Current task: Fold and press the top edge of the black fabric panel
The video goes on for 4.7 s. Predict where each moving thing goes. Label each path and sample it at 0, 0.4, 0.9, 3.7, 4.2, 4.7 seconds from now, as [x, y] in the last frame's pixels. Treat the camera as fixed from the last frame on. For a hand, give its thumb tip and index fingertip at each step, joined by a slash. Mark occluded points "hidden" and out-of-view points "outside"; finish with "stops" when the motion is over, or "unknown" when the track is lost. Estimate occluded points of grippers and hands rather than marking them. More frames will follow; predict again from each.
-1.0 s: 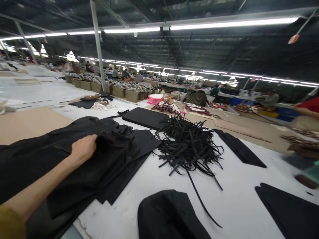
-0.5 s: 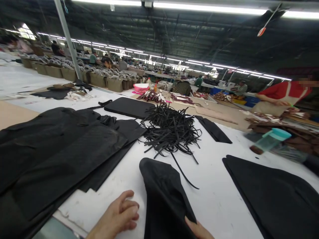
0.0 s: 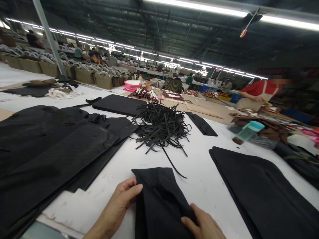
black fabric panel with slit: [160, 204] [169, 205] [172, 205] hidden hidden [162, 221]
left hand: [144, 184]/[145, 189] [159, 193]/[157, 200] [162, 193]/[157, 205] unknown
right hand: [188, 215]/[189, 205] [149, 220]/[160, 187] [171, 195]/[165, 180] unknown

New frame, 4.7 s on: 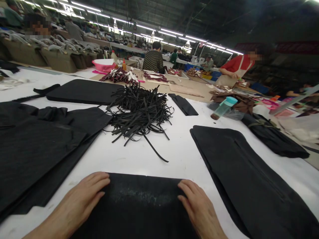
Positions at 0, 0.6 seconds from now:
black fabric panel with slit: [142, 209] [134, 206]
right hand: [182, 199]/[176, 190] [165, 175]/[164, 180]

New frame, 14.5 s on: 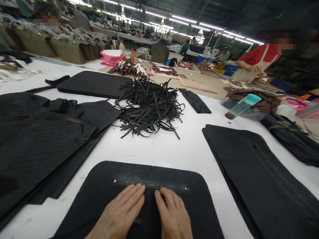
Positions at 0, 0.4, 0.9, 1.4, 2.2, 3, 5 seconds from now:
thin black strip: [54, 224] [65, 222] [61, 204] [63, 205] [71, 203] [152, 187] [159, 183]
left hand: [127, 211]/[145, 200] [135, 213]/[149, 197] [102, 209]/[125, 196] [95, 207]/[112, 196] [134, 214]/[146, 195] [113, 180]/[112, 188] unknown
right hand: [165, 206]/[158, 193] [153, 203]/[148, 190] [183, 210]/[170, 195] [197, 210]/[184, 194] [141, 212]/[143, 211] unknown

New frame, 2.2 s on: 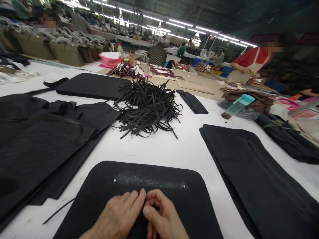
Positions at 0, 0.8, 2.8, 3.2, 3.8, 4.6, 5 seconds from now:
thin black strip: [72, 200] [151, 185] [158, 182] [156, 180] [151, 180] [164, 182] [163, 182]
left hand: [134, 210]/[145, 193] [113, 179]/[112, 186] unknown

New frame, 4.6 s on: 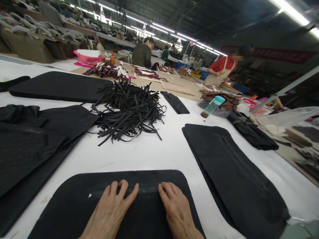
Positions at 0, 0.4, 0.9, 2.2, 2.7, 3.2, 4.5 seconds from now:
black fabric panel with slit: [130, 209] [128, 208] [126, 208] [120, 210] [120, 221] [124, 219] [122, 214]
thin black strip: [147, 187] [147, 187] [134, 187] hidden hidden hidden hidden
left hand: [116, 201]/[139, 185] [121, 199]/[140, 183] [74, 212]/[97, 191] [122, 237]/[142, 214] [125, 226]/[143, 209] [152, 197]/[158, 197] [86, 199]/[95, 205]

